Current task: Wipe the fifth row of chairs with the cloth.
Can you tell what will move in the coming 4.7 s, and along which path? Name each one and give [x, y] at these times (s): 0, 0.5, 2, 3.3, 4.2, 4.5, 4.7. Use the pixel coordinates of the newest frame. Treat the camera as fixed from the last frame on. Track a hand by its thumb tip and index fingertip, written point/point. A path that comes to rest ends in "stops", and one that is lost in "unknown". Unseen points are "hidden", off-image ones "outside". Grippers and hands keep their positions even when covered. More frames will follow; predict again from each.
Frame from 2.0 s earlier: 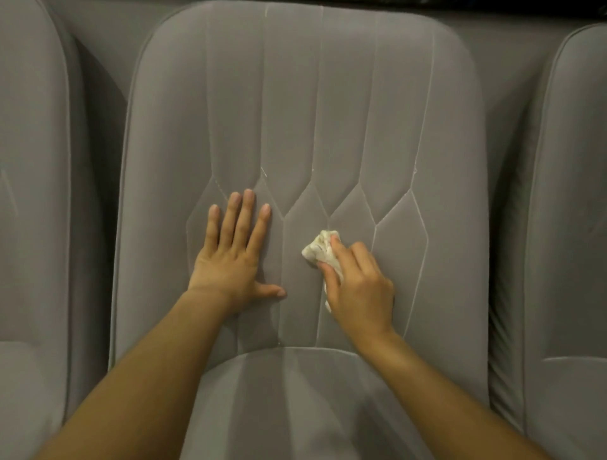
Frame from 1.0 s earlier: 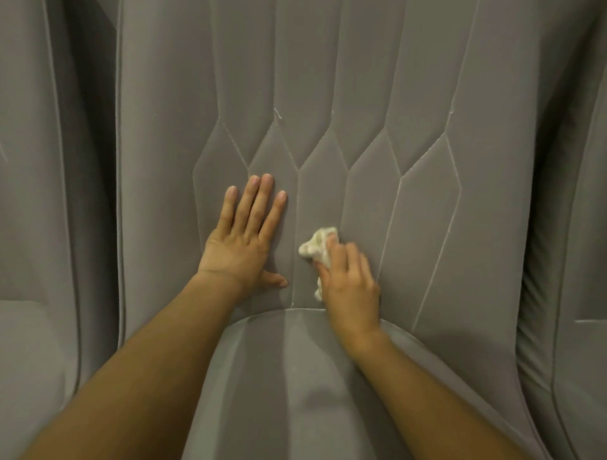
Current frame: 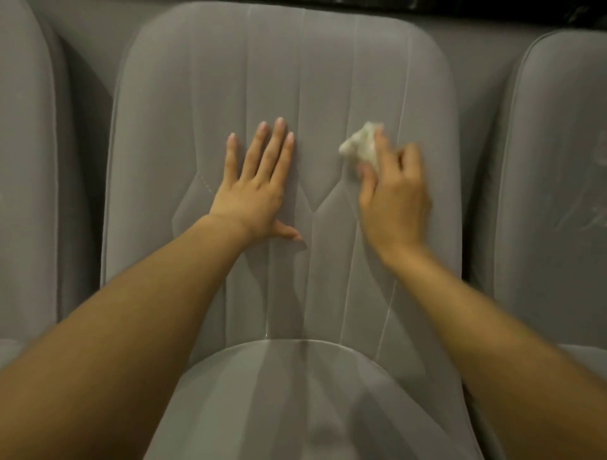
crumpled white cloth: [362, 146] [343, 193] [417, 26] [372, 192] [348, 303] [418, 239] [384, 303]
left hand: [306, 237]/[283, 126] [329, 223]/[296, 105] [354, 221]/[321, 105] [326, 263]/[303, 159] [313, 284]/[293, 192] [312, 289]/[289, 196] [310, 293]/[290, 202]
right hand: [365, 163]/[379, 126] [347, 207]/[358, 177] [420, 11]/[427, 7] [372, 207]/[394, 179] [354, 313]/[366, 291] [412, 252]/[437, 230] [389, 319]/[405, 295]

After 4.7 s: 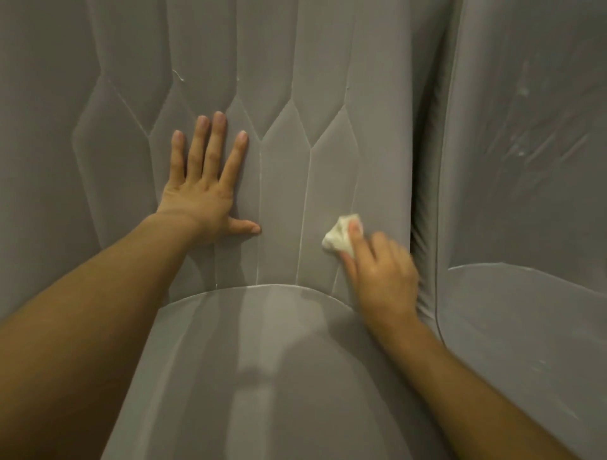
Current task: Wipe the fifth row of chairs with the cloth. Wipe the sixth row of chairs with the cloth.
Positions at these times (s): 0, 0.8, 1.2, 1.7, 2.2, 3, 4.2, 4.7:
crumpled white cloth: [341, 235] [384, 229] [383, 340] outside outside outside [549, 280] [491, 274]
left hand: [264, 232]/[235, 122] [250, 280]/[233, 200] [330, 299]/[311, 227] [457, 280]/[399, 182] outside/[516, 249] outside/[551, 303] [587, 341]/[479, 280] [579, 341]/[475, 284]
right hand: [346, 250]/[361, 224] [386, 246]/[399, 212] [391, 337]/[380, 311] outside outside outside [571, 283]/[549, 270] [507, 272]/[491, 265]

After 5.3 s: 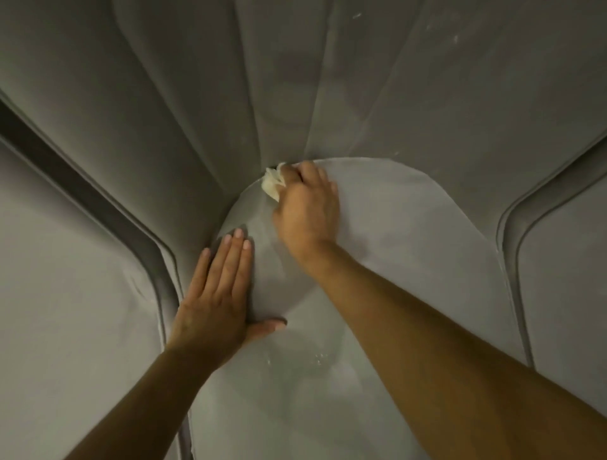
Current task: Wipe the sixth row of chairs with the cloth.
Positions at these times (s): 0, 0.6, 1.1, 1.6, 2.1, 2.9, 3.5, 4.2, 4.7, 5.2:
crumpled white cloth: [273, 183] [237, 211] [242, 199] [237, 274] [223, 343] [280, 347] [309, 386] [352, 360] [363, 335] [368, 364]
left hand: [283, 311]/[238, 249] [251, 329]/[195, 274] [255, 357]/[189, 305] [249, 399]/[167, 319] [255, 425]/[168, 335] outside/[212, 375] outside/[254, 357] [379, 456]/[292, 341] outside/[252, 370] outside/[221, 402]
right hand: [286, 194]/[284, 161] [249, 216]/[236, 190] [248, 202]/[247, 192] [250, 271]/[226, 250] [241, 339]/[210, 328] [289, 355]/[274, 324] [318, 395]/[311, 363] [357, 367]/[357, 336] [368, 345]/[377, 318] [365, 378]/[378, 347]

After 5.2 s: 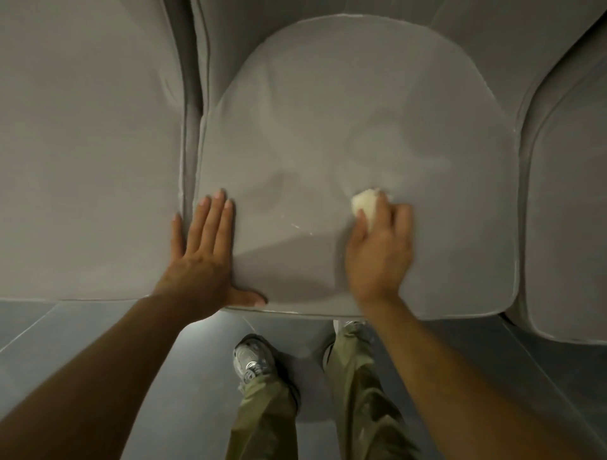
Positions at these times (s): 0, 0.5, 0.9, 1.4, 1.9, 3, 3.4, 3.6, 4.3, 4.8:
crumpled white cloth: [366, 205] [433, 238] [322, 204] [221, 250] [195, 258] [480, 211] [392, 138] [386, 74] outside outside
left hand: [273, 301]/[225, 205] [268, 306]/[224, 200] [241, 311]/[198, 201] [225, 319]/[182, 204] [226, 317]/[179, 207] [379, 282]/[339, 174] [355, 212]/[304, 109] [334, 138]/[273, 14] [267, 48]/outside [259, 35]/outside
right hand: [361, 214]/[379, 193] [426, 243]/[448, 230] [320, 209]/[340, 183] [224, 252]/[227, 225] [203, 264]/[198, 243] [476, 219]/[495, 201] [391, 142]/[401, 109] [382, 81]/[401, 38] outside outside

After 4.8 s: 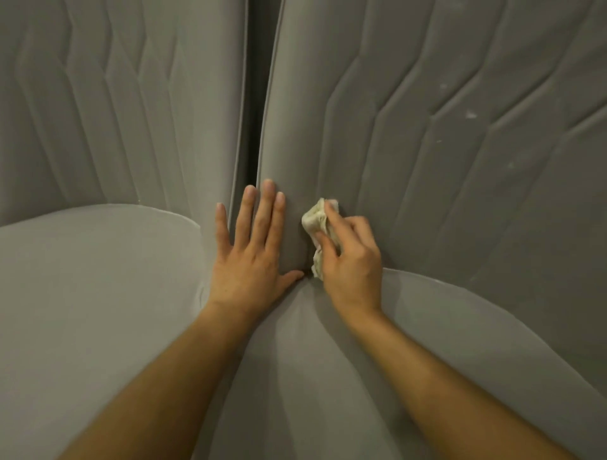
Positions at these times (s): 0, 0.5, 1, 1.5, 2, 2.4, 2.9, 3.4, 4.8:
crumpled white cloth: [319, 225] [330, 188] [338, 115] outside outside outside outside outside [372, 161]
left hand: [300, 268]/[274, 188] [305, 263]/[286, 167] [350, 182]/[311, 65] [382, 118]/outside [404, 59]/outside [409, 60]/outside [415, 71]/outside [413, 81]/outside [323, 228]/[317, 143]
right hand: [320, 231]/[328, 197] [337, 195]/[336, 163] [349, 128]/[344, 92] outside outside outside outside outside [374, 176]/[380, 143]

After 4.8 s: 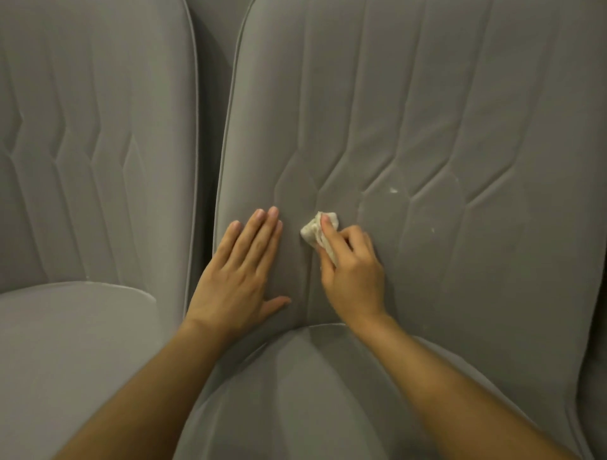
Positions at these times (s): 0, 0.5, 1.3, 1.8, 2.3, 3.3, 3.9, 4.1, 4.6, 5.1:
crumpled white cloth: [320, 231] [301, 291] [336, 282] [332, 272] [373, 219] [411, 90] outside outside [459, 0] [437, 108]
left hand: [281, 295]/[268, 218] [277, 303]/[264, 229] [319, 266]/[292, 186] [312, 286]/[301, 207] [335, 272]/[328, 192] [380, 188]/[356, 71] [407, 153]/[383, 17] [418, 138]/[385, 9] [406, 177]/[394, 54] [397, 204]/[381, 96]
right hand: [323, 245]/[325, 216] [306, 303]/[304, 275] [348, 303]/[339, 271] [344, 297]/[337, 260] [386, 243]/[384, 209] [419, 103]/[421, 60] [455, 1]/outside [442, 12]/outside [476, 17]/outside [445, 129]/[450, 87]

